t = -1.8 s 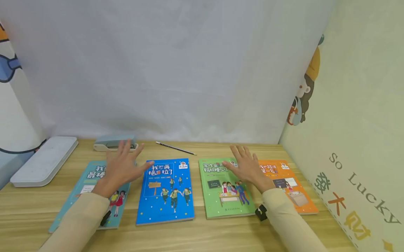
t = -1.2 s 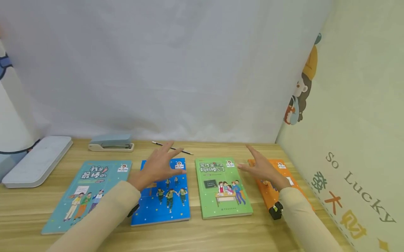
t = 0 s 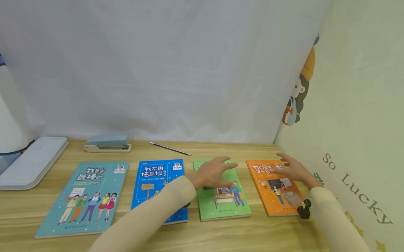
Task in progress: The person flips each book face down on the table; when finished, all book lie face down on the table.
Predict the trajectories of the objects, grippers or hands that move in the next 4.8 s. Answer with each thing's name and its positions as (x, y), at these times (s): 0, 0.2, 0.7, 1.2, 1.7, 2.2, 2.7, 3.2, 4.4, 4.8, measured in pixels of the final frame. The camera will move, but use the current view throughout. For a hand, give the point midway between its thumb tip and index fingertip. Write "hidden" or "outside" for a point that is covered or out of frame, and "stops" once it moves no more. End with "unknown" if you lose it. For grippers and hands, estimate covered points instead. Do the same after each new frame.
left hand: (232, 172) (236, 174) (246, 178) (255, 185) (259, 194) (262, 198) (264, 200) stops

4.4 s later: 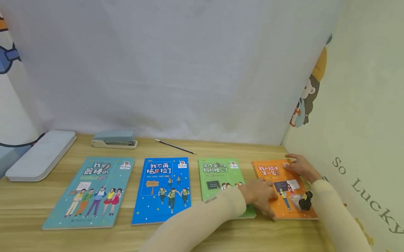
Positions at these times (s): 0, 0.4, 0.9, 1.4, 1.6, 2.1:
orange book: (284, 189) (285, 188) (286, 187) (288, 183) (289, 181) (290, 173)
right hand: (278, 159) (279, 159) (279, 156) (280, 152) (282, 149) (288, 140)

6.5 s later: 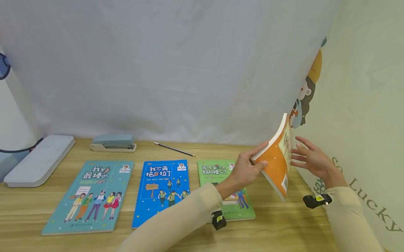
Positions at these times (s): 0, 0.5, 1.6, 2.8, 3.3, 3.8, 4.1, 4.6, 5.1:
orange book: (278, 157) (278, 158) (280, 163) (284, 179) (284, 183) (283, 185) (281, 186) stops
left hand: (262, 151) (260, 150) (259, 155) (259, 180) (263, 188) (260, 189) (259, 190) (260, 191) (257, 187)
right hand: (287, 139) (285, 146) (291, 152) (288, 153) (286, 156) (283, 160) (282, 163) stops

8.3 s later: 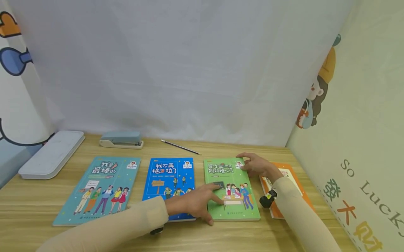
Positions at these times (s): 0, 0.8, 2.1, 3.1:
green book: (231, 189) (232, 186) (230, 160) (230, 153)
left hand: (216, 209) (218, 201) (245, 177) (233, 170)
right hand: (233, 160) (236, 151) (244, 130) (242, 126)

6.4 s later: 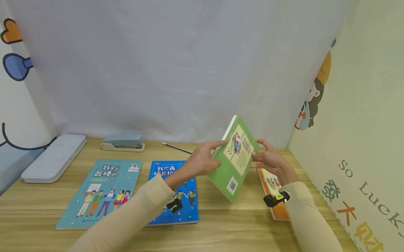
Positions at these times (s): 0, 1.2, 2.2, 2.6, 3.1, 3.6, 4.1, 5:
green book: (234, 158) (232, 172) (236, 189) stops
left hand: (219, 151) (214, 167) (217, 187) (218, 187) (219, 187) (213, 178) (190, 176) (172, 201)
right hand: (247, 145) (245, 147) (241, 165) (241, 165) (243, 165) (241, 157) (218, 152) (189, 158)

